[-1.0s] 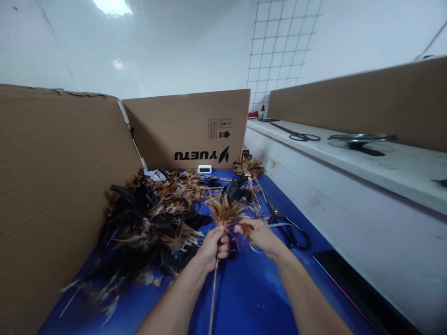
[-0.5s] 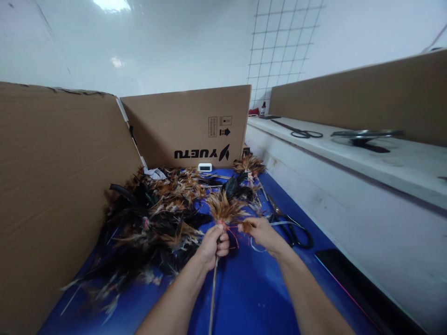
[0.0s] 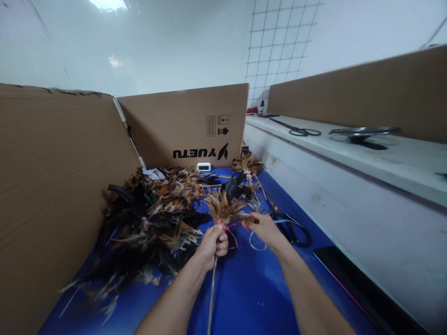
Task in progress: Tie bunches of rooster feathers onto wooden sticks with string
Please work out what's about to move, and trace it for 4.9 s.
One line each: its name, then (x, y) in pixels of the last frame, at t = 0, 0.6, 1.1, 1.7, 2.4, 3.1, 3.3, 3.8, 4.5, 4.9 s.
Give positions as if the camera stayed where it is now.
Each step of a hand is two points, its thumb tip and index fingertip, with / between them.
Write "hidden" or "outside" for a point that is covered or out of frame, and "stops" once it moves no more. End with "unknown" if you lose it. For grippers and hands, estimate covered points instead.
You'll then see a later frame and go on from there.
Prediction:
red string: (233, 231) (235, 244) (237, 250) (239, 252) (237, 254) (235, 245) (232, 238) (232, 234) (233, 234) (233, 238)
small brown feather tuft: (248, 221) (240, 220) (236, 224) (237, 226) (235, 223) hidden hidden hidden hidden hidden
left hand: (225, 225)/(222, 231) (228, 227)/(224, 234) (231, 230)/(233, 237) (230, 229)/(229, 238) (231, 229)/(230, 237) (227, 230)/(223, 233) (226, 229)/(225, 232) (226, 229)/(222, 232) (229, 231)/(225, 233) (226, 228)/(231, 235)
right hand: (243, 220)/(247, 225) (239, 213)/(232, 218) (229, 225)/(226, 222) (232, 229)/(226, 223) (229, 227)/(227, 219) (233, 220)/(233, 221) (231, 229)/(231, 229) (236, 226)/(234, 227) (239, 223)/(244, 231) (208, 228)/(206, 230)

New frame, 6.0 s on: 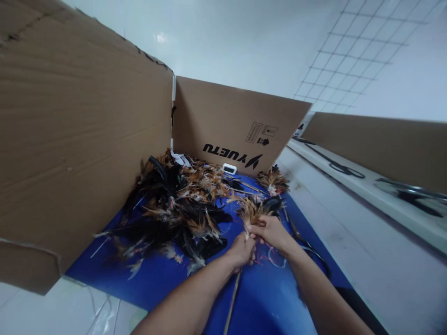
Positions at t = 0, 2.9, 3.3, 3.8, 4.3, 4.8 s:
wooden stick with tied feathers: (249, 221) (249, 230) (250, 230) (250, 230) (253, 228) (259, 230)
red string: (260, 255) (259, 259) (259, 260) (260, 260) (264, 253) (268, 258)
right hand: (246, 227)/(251, 229) (255, 227)/(254, 232) (257, 225)/(256, 229) (255, 222)/(255, 226) (277, 242)/(274, 246) (271, 239)/(267, 241)

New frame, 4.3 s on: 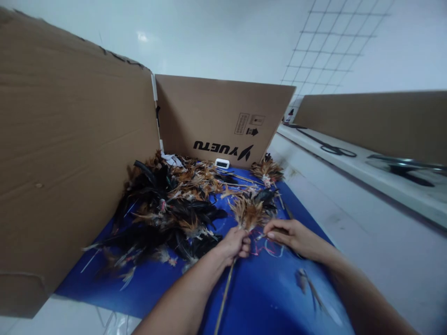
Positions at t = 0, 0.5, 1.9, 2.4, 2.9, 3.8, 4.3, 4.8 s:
wooden stick with tied feathers: (246, 221) (251, 223) (249, 222) (250, 220) (270, 242) (324, 281) (264, 220) (259, 217)
red string: (258, 247) (262, 251) (260, 233) (256, 243) (260, 242) (310, 307) (262, 237) (259, 233)
left hand: (253, 232)/(247, 235) (256, 236)/(249, 237) (253, 232)/(246, 233) (257, 234)/(250, 238) (274, 257)/(268, 255) (306, 305)/(301, 305) (255, 229)/(257, 236) (253, 224)/(248, 233)
right hand: (268, 233)/(267, 238) (264, 231)/(260, 234) (264, 239)/(263, 248) (259, 232)/(258, 242) (250, 231)/(251, 235) unknown

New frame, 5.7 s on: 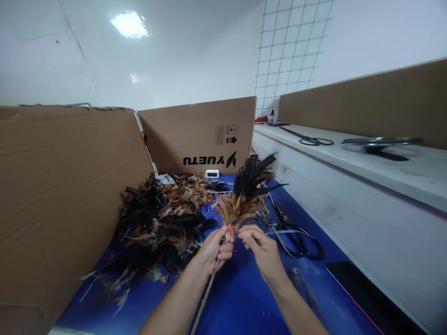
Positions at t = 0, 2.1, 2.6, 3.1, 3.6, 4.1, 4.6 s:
dark-tipped brown feather tuft: hidden (175, 225) (242, 198) (264, 237) (272, 238) (255, 243) (250, 229)
right hand: (244, 233)/(240, 239) (179, 239)/(184, 228) (233, 217)/(239, 219) (247, 242)/(246, 240) (253, 240)/(254, 239) (240, 240)/(238, 243) (241, 233)/(242, 227)

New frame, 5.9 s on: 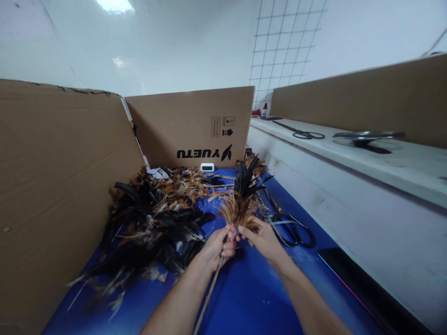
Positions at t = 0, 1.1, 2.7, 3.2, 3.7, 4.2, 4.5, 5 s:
wooden stick with tied feathers: (234, 218) (234, 218) hidden hidden (230, 208) (228, 217) (230, 218) (231, 218)
light brown feather tuft: hidden hidden hidden (138, 236) (162, 197) (243, 217) (238, 219) (238, 217)
right hand: (239, 226)/(243, 230) (238, 228)/(243, 232) (186, 224)/(184, 223) (144, 236)/(141, 237) (164, 210)/(172, 212) (236, 226)/(243, 231) (233, 228)/(237, 232) (232, 227)/(239, 233)

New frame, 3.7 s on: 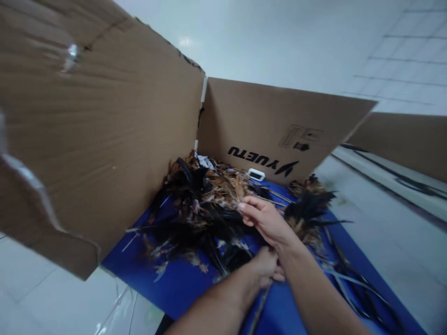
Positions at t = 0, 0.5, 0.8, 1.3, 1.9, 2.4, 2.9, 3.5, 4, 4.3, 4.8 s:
wooden stick with tied feathers: (296, 233) (294, 242) (298, 245) (299, 245) (295, 242) (298, 243) (300, 250) (303, 252) (314, 252) (319, 251) (330, 254)
red string: hidden (291, 257) (295, 262) (300, 267) (296, 264) (296, 261) (301, 275) hidden hidden hidden hidden
light brown feather tuft: (237, 191) (317, 252) (308, 250) (308, 249) hidden hidden hidden hidden hidden hidden hidden
left hand: (285, 246)/(287, 258) (294, 247)/(290, 262) (298, 249)/(294, 264) (302, 253)/(297, 265) (300, 249)/(290, 258) (300, 251)/(290, 259) (299, 260)/(291, 263) (304, 268)/(300, 268) (317, 271)/(313, 268) (318, 272)/(315, 259) (324, 279)/(313, 253)
right hand: (240, 206)/(243, 211) (307, 259)/(311, 266) (299, 258)/(301, 263) (299, 256)/(303, 265) (301, 258)/(299, 254) (304, 265)/(301, 271) (310, 267)/(309, 275) (312, 268)/(306, 272) (318, 265)/(315, 275) (321, 264)/(319, 279) (326, 268)/(322, 274)

